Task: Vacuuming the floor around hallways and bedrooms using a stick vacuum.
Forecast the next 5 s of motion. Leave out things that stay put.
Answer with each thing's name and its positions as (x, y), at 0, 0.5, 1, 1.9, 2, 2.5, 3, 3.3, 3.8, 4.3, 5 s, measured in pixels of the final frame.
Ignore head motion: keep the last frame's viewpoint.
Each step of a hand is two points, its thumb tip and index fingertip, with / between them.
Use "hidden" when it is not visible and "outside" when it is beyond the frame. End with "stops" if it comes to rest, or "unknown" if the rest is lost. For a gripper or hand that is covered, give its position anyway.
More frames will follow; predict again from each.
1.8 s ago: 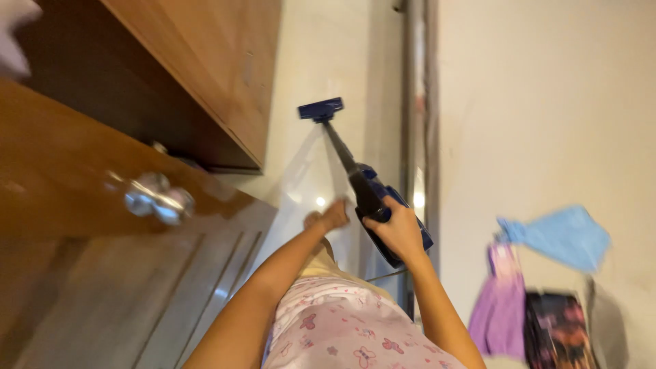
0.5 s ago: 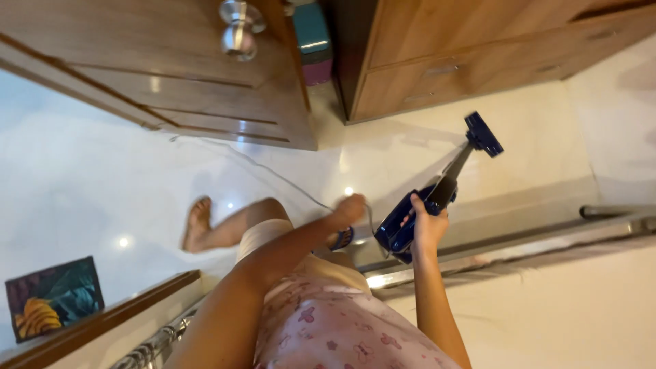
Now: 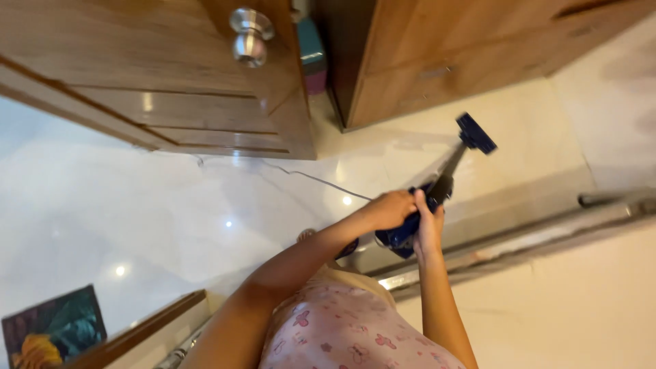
blue and black stick vacuum: (428, 200) (438, 208) (403, 203) (415, 207) (421, 207) (418, 195) (421, 180) (440, 168) (499, 123) (545, 89) (570, 79)
grey power cord: (320, 181) (292, 223) (297, 195) (329, 219) (323, 219) (315, 206) (290, 199) (566, 28) stops
left hand: (411, 210)/(411, 208) (281, 217)/(275, 214) (392, 182)/(396, 184) (330, 232)/(325, 225) (314, 229)/(310, 224) (373, 194)/(370, 191) (282, 159)/(279, 156) (357, 148)/(357, 148) (487, 131)/(477, 140) (544, 101)/(518, 106) (574, 85)/(539, 88)
right hand: (420, 193)/(419, 194) (425, 215)/(432, 210) (387, 204)/(388, 197) (410, 211)/(407, 212) (418, 212)/(413, 214) (396, 201)/(399, 202) (396, 186)/(403, 181) (416, 166)/(421, 170) (477, 126)/(476, 130) (521, 93)/(515, 97) (539, 90)/(533, 94)

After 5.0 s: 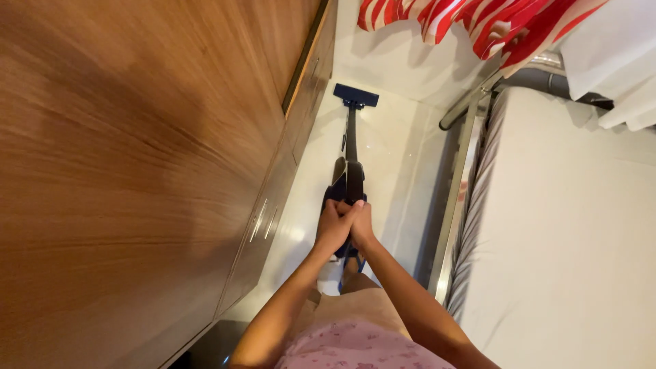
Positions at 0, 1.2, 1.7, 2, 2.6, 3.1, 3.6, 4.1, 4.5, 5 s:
blue and black stick vacuum: (351, 180) (335, 174) (330, 192) (330, 174) (325, 174) (328, 210) (333, 251) (345, 302) outside outside
left hand: (358, 202)/(340, 204) (343, 192)/(333, 189) (339, 212)/(326, 207) (338, 189)/(328, 188) (333, 193)/(324, 188) (313, 188)/(315, 206) (334, 231)/(344, 229) (342, 280)/(352, 275) (385, 351)/(397, 339) (383, 354)/(400, 343)
right hand: (342, 204)/(342, 209) (324, 197)/(324, 199) (322, 217)/(323, 219) (320, 194)/(321, 197) (316, 190)/(318, 190) (319, 244)/(320, 236) (317, 295)/(321, 298) (334, 351)/(336, 362) outside outside

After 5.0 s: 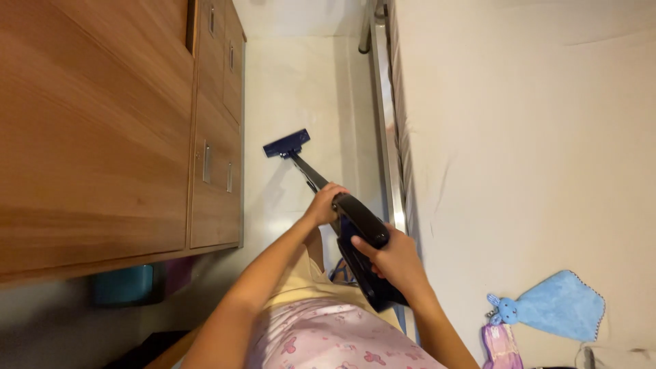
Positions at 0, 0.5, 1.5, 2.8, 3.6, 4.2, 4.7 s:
blue and black stick vacuum: (346, 208) (308, 109) (307, 135) (294, 80) (304, 112) (312, 86) (336, 159)
left hand: (339, 209)/(348, 192) (307, 122)/(311, 106) (305, 154)/(316, 135) (294, 93)/(303, 83) (304, 126)/(318, 117) (309, 98)/(323, 85) (331, 177)/(342, 163)
right hand: (354, 240)/(366, 240) (302, 108)/(318, 107) (293, 138)/(317, 139) (277, 68)/(296, 79) (280, 93)/(301, 107) (294, 85)/(312, 96) (333, 146)/(356, 171)

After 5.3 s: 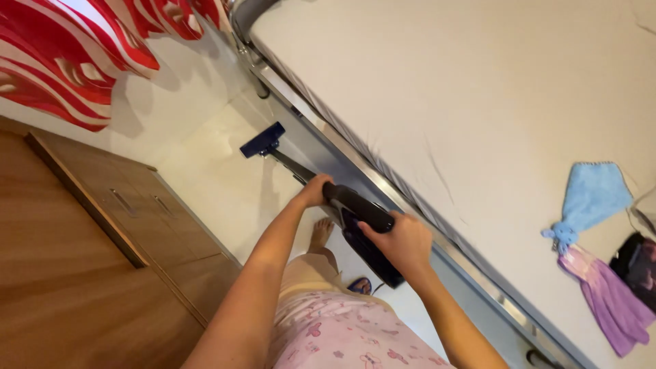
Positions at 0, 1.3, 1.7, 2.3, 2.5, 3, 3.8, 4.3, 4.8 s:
blue and black stick vacuum: (345, 202) (339, 179) (458, 294) (365, 272) (366, 275) (471, 333) (343, 171) (375, 193) (344, 173)
left hand: (331, 201)/(333, 185) (321, 176)/(324, 163) (420, 275)/(422, 265) (342, 248)/(338, 239) (344, 257)/(342, 246) (439, 312)/(439, 294) (328, 172)/(325, 150) (361, 197)/(367, 180) (331, 170)/(335, 153)
right hand: (362, 224)/(387, 222) (362, 205)/(382, 200) (519, 350)/(545, 332) (402, 324)/(412, 305) (408, 328)/(415, 309) outside (358, 185)/(378, 179) (398, 221)/(422, 219) (356, 198)/(374, 198)

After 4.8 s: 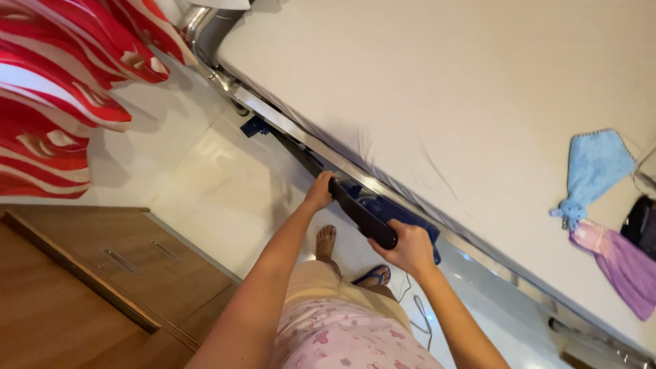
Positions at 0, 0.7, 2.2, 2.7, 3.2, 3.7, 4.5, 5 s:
blue and black stick vacuum: (351, 204) (330, 212) (304, 294) (263, 255) (268, 233) (307, 193) (300, 208) (265, 259)
left hand: (335, 195)/(335, 178) (313, 197)/(317, 185) (305, 268)/(316, 271) (277, 233)/(288, 236) (256, 213)/(284, 214) (281, 191)/(300, 185) (273, 190)/(290, 185) (269, 216)/(302, 212)
right hand: (371, 240)/(389, 236) (339, 258)/(357, 253) (281, 339)/(304, 364) (209, 297)/(230, 307) (227, 268)/(244, 266) (277, 215)/(288, 215) (271, 233)/(284, 233) (211, 310)/(242, 314)

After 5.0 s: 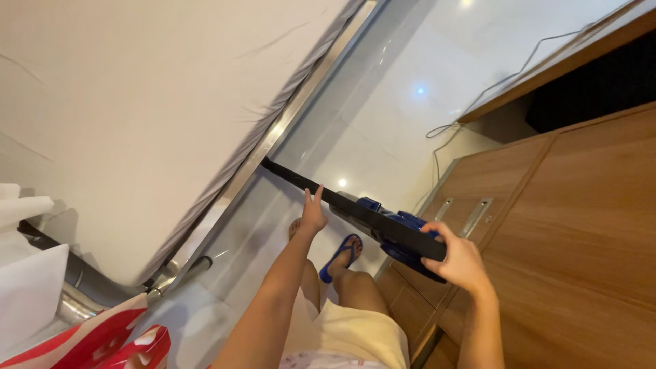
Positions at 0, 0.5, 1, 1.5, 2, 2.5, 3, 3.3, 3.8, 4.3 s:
blue and black stick vacuum: (369, 215) (405, 227) (405, 205) (417, 185) (447, 157) (427, 153) (443, 146) (415, 141) (419, 145) (373, 130)
left hand: (324, 219)/(320, 184) (370, 214)/(367, 197) (362, 193)/(362, 179) (370, 181)/(375, 165) (402, 167)/(404, 147) (391, 160)/(390, 143) (405, 155)/(409, 139) (376, 145)/(377, 131) (379, 149)/(379, 135) (370, 145)/(371, 121)
right hand: (423, 261)/(427, 229) (458, 271)/(475, 242) (453, 239)/(466, 214) (471, 210)/(484, 185) (515, 164)/(525, 140) (484, 171)/(493, 148) (515, 159)/(521, 133) (479, 165)/(471, 136) (477, 165)/(472, 139) (399, 160)/(403, 150)

